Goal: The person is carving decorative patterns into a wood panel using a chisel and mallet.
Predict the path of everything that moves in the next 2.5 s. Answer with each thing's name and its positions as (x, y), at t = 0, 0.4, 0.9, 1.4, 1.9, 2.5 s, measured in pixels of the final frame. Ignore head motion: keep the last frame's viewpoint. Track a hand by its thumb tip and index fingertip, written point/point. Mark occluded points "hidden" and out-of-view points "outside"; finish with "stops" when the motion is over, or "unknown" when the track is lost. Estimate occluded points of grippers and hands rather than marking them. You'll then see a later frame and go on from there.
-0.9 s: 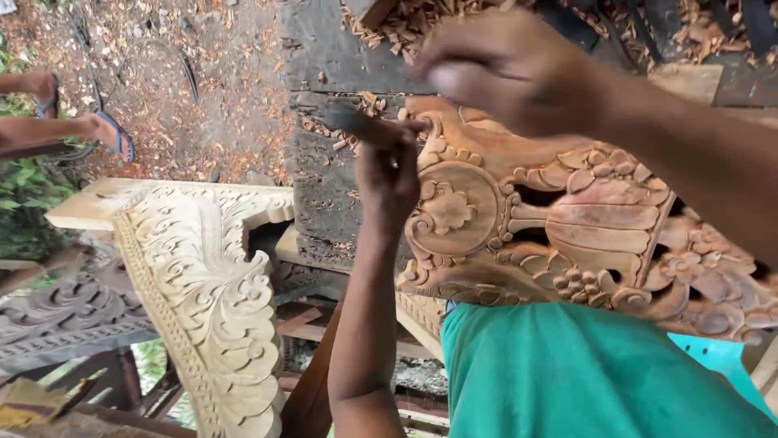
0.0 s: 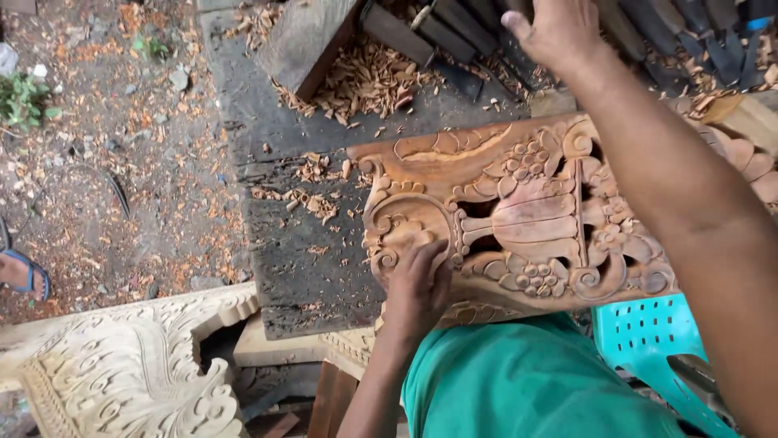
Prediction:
gouge with light wooden handle: hidden hidden (590, 56) (530, 208) (462, 230) (463, 218)
left hand: (453, 262)/(447, 240) (424, 270)/(420, 251) (482, 254)/(483, 236) (514, 238)/(508, 190) (480, 264)/(473, 207) (479, 243)/(460, 189)
right hand: (513, 13)/outside (608, 23)/(608, 20) (600, 71)/(607, 68) (585, 200)/(555, 191) (490, 262)/(471, 235) (495, 246)/(471, 224)

